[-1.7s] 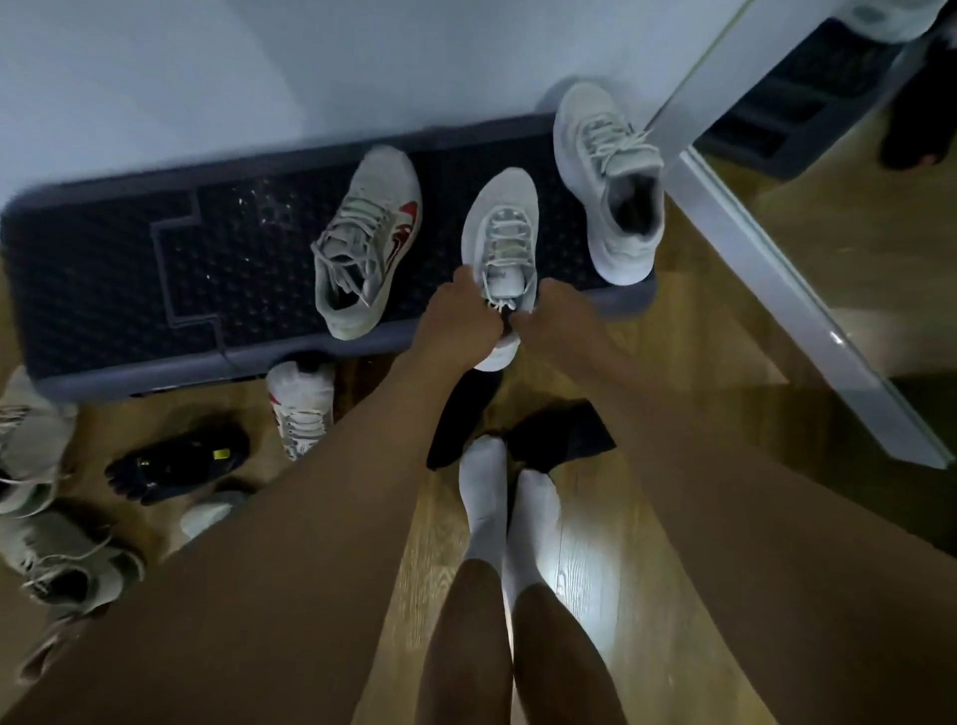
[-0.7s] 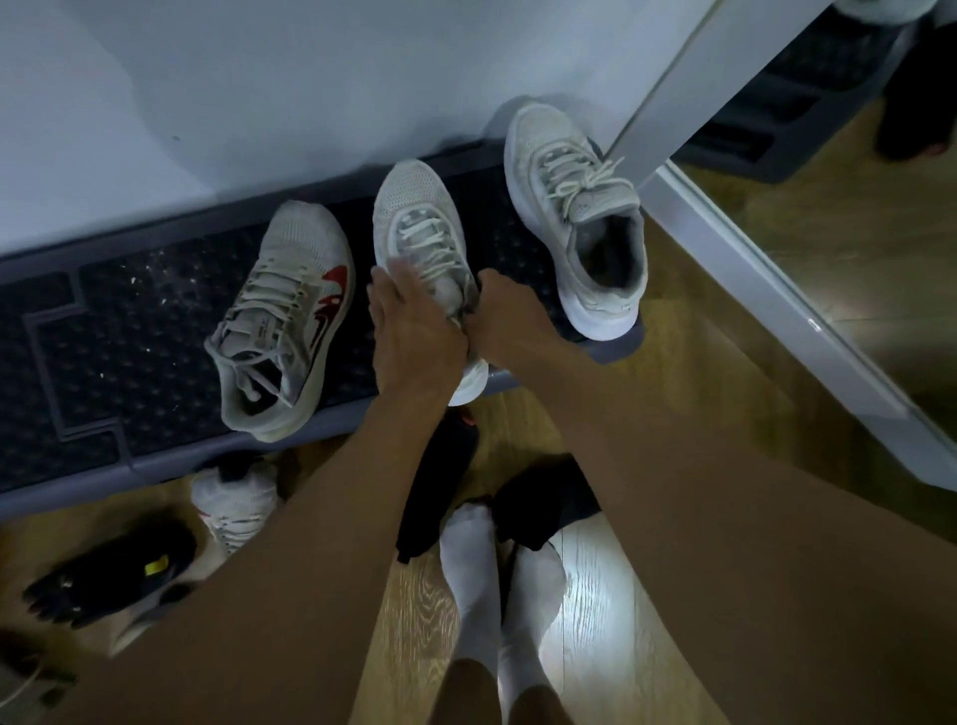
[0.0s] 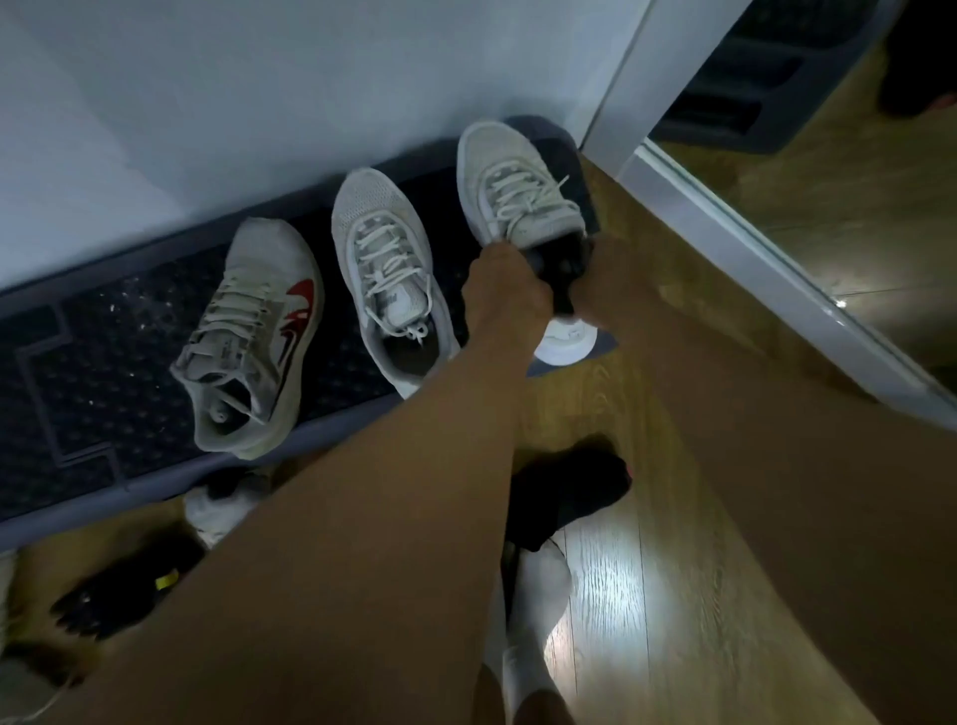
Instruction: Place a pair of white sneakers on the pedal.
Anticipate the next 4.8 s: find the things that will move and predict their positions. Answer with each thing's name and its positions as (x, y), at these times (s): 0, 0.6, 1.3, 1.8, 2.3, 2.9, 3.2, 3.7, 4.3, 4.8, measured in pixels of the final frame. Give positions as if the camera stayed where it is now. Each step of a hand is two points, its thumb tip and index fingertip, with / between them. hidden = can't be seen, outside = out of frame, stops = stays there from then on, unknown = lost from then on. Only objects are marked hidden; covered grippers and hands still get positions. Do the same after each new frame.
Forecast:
plain white sneaker: (392, 281) (394, 288) (456, 358) hidden hidden hidden hidden hidden hidden hidden
plain white sneaker: (528, 232) (487, 277) (649, 366) hidden hidden hidden hidden hidden hidden hidden
left hand: (530, 284)/(503, 263) (412, 343)/(363, 332) (379, 483)/(366, 448) unknown
right hand: (580, 274)/(581, 259) (517, 308)/(529, 294) (750, 457)/(725, 426) unknown

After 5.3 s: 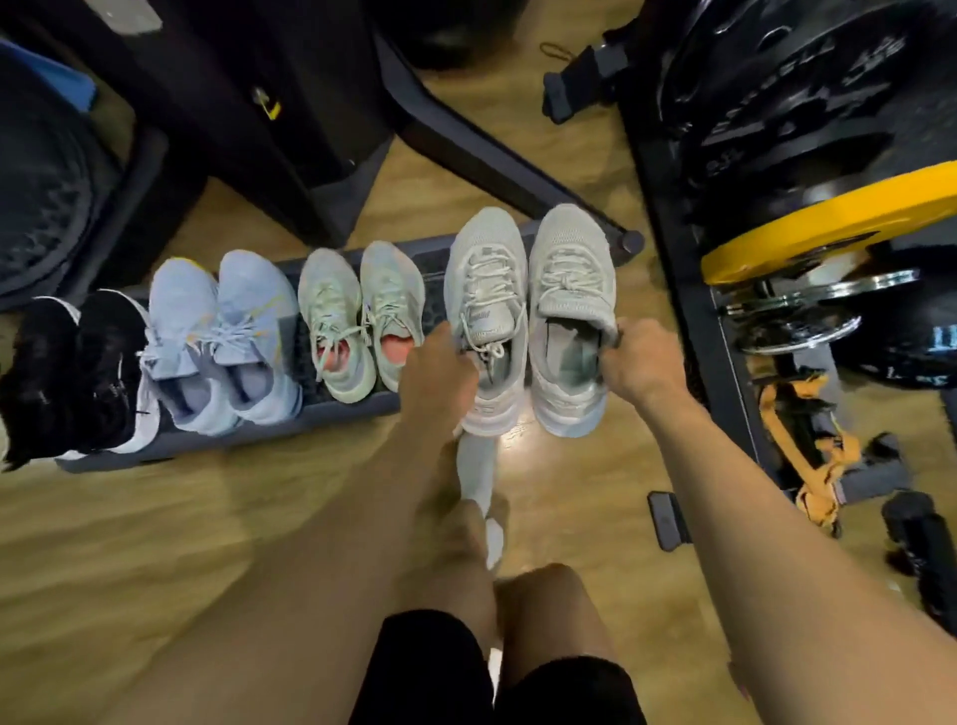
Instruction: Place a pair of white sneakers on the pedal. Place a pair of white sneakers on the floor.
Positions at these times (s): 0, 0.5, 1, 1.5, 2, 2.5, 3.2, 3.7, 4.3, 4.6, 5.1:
plain white sneaker: (486, 318) (461, 301) (460, 303) (460, 303) (460, 303) hidden hidden hidden hidden hidden hidden
plain white sneaker: (571, 318) (521, 284) (521, 290) (521, 290) hidden hidden hidden hidden hidden hidden hidden
left hand: (456, 356)/(456, 350) (449, 327)/(440, 303) (463, 309)/(439, 299) outside unknown
right hand: (611, 346)/(605, 347) (547, 295)/(545, 294) (558, 281)/(558, 276) outside unknown

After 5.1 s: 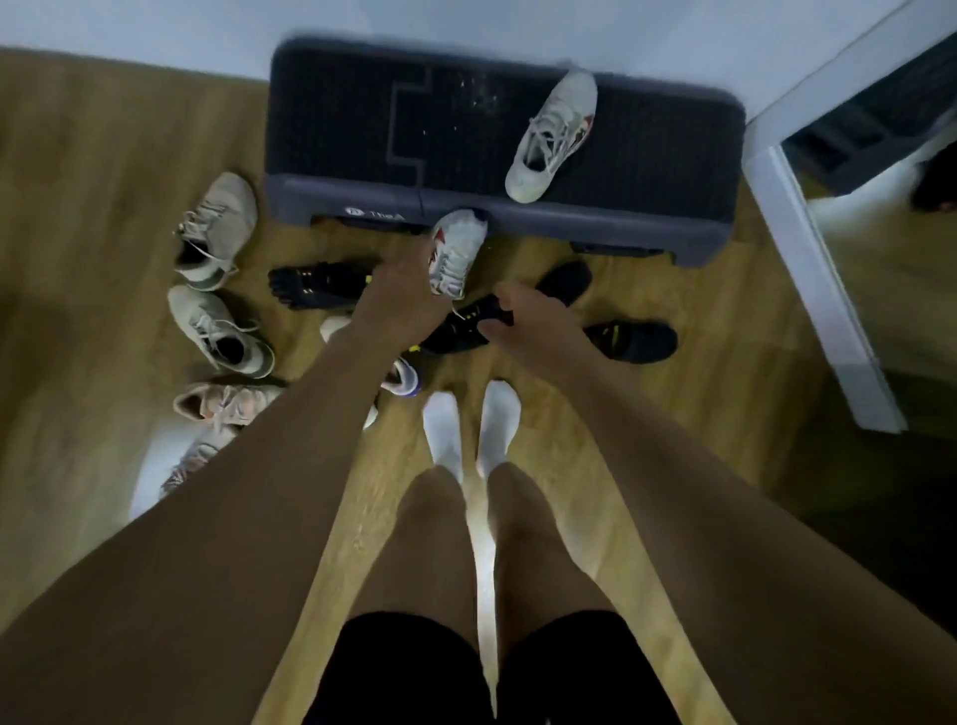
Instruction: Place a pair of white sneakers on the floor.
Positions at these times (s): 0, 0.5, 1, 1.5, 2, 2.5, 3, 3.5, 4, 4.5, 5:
white sneaker with red logo: (550, 136) (550, 136) (550, 136) (550, 136) (550, 136) (549, 124) (502, 131) (511, 141) (776, 19) outside hidden
white sneaker with red logo: (455, 256) (455, 259) (453, 254) (448, 132) (458, 92) (454, 119) (449, 124) (452, 138) outside outside outside
left hand: (466, 273)/(445, 244) (439, 294)/(424, 269) (422, 281)/(420, 267) (423, 156)/(420, 167) (465, 96)/(451, 73) (519, 142)/(513, 145) (435, 145)/(412, 140) (453, 178)/(438, 179) (593, 26)/outside unknown
right hand: (483, 321)/(491, 299) (456, 299)/(461, 298) (449, 286)/(449, 291) (464, 143)/(466, 145) (485, 111)/(483, 115) (540, 161)/(543, 164) (509, 156)/(516, 155) (524, 153)/(535, 155) (827, 41)/(866, 47) unknown

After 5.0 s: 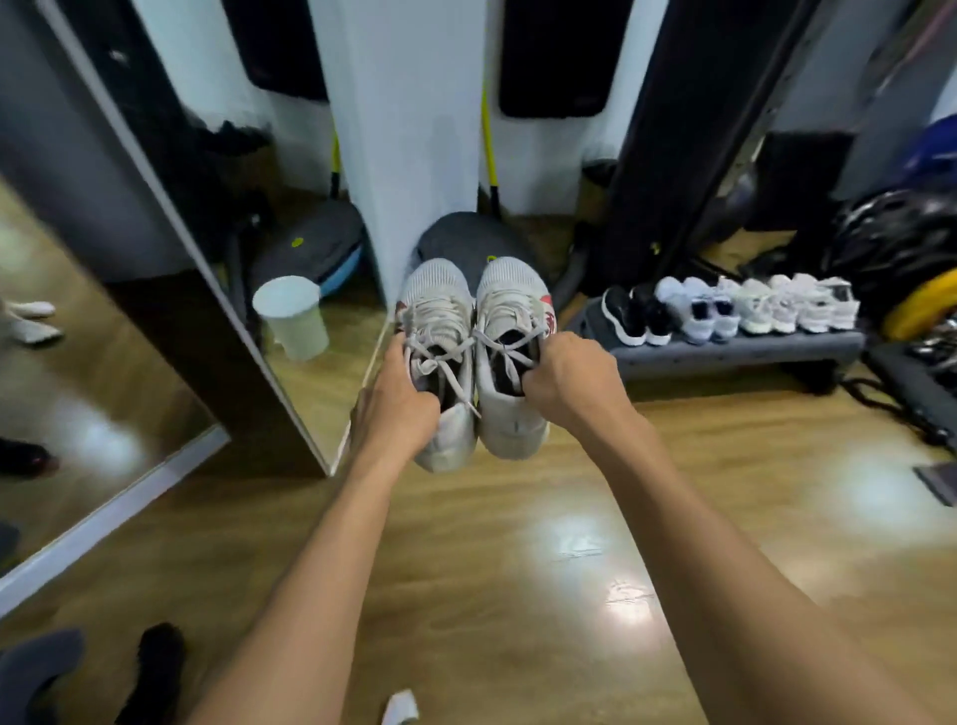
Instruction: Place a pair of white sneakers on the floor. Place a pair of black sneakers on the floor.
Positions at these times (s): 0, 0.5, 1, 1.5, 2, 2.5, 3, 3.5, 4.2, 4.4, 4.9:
white sneaker with red logo: (513, 356) (745, 332) (717, 372) (657, 422) (627, 440) stops
white sneaker with red logo: (438, 362) (683, 317) (679, 366) (628, 421) (603, 440) stops
left hand: (419, 391)/(407, 324) (664, 328)/(669, 278) (685, 370)/(671, 336) (636, 422)/(620, 399) (619, 448)/(596, 430) (627, 422)/(611, 404) (670, 261)/(655, 243) (695, 213)/(660, 200) (548, 688)/(474, 714) outside outside
right hand: (542, 370)/(546, 371) (773, 337)/(776, 338) (750, 371)/(744, 373) (676, 417)/(674, 420) (646, 445)/(639, 438) (648, 418)/(644, 413) (683, 264)/(670, 252) (718, 214)/(681, 182) (595, 616)/(502, 588) (406, 710)/(319, 688) outside

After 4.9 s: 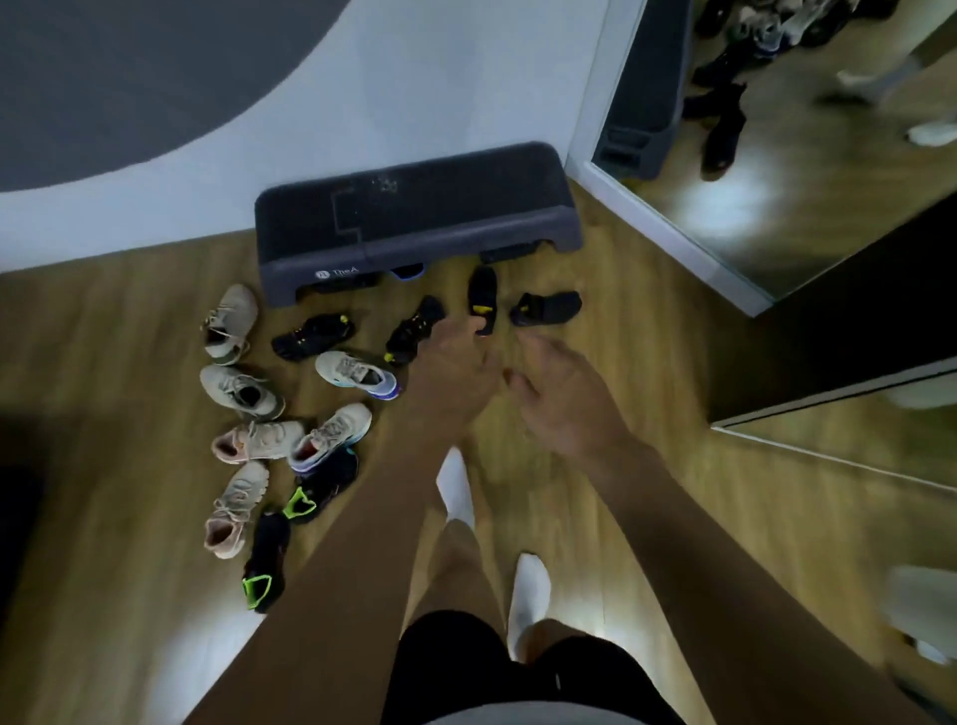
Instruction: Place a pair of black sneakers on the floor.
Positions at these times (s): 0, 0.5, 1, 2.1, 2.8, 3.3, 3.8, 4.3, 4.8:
black slip-on sneaker: (546, 308) (546, 308) (547, 305) (504, 298) (517, 285) (660, 207) outside outside outside
black slip-on sneaker: (481, 297) (481, 297) (481, 297) (478, 301) (486, 290) (594, 199) (893, 562) outside outside
left hand: (493, 344)/(482, 328) (485, 282)/(478, 279) (525, 301)/(527, 294) (482, 314)/(477, 289) (468, 290)/(477, 275) (555, 187)/(590, 159) (824, 500)/outside outside outside
right hand: (510, 369)/(516, 334) (496, 293)/(502, 285) (529, 314)/(530, 316) (514, 312)/(516, 299) (533, 301)/(524, 291) (668, 253)/(668, 236) outside outside outside

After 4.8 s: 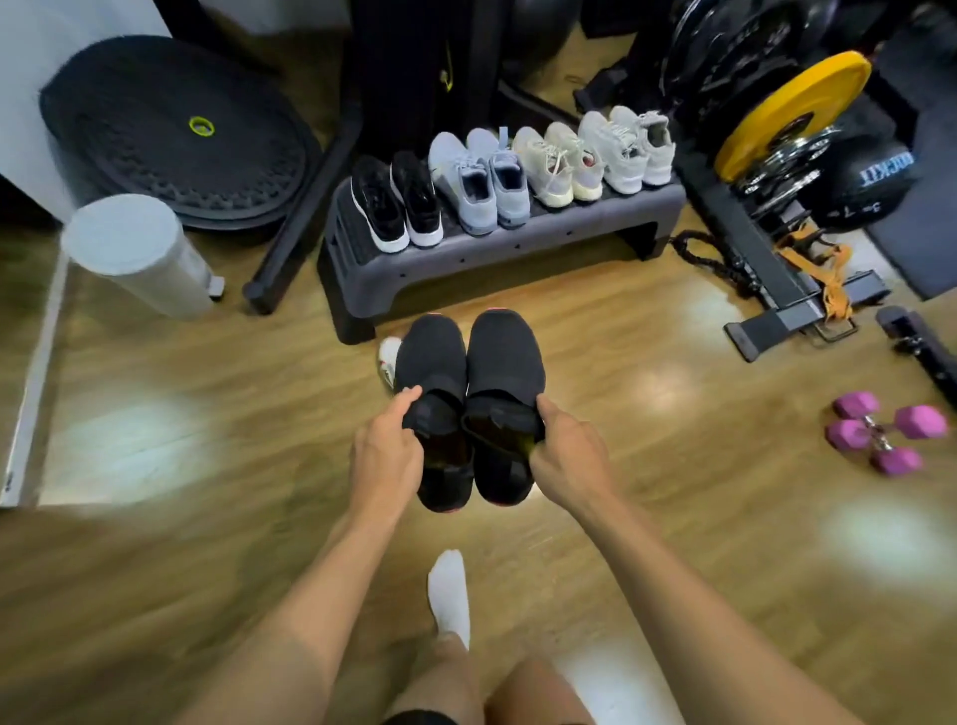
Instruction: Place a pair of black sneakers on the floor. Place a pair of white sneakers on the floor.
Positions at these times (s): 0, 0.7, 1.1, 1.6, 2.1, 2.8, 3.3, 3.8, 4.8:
black slip-on sneaker: (504, 405) (520, 317) (498, 330) (489, 339) (499, 356) (499, 356) hidden hidden hidden
black slip-on sneaker: (435, 411) (487, 325) (473, 337) (463, 346) (468, 360) (468, 360) hidden hidden hidden
left hand: (391, 436)/(414, 379) (475, 347)/(478, 320) (466, 349)/(467, 331) (472, 362)/(458, 354) (463, 278)/(444, 272) outside unknown
right hand: (549, 446)/(531, 419) (550, 335)/(539, 333) (522, 340)/(515, 340) (509, 348)/(506, 345) (480, 289)/(467, 275) outside/(160, 710) unknown

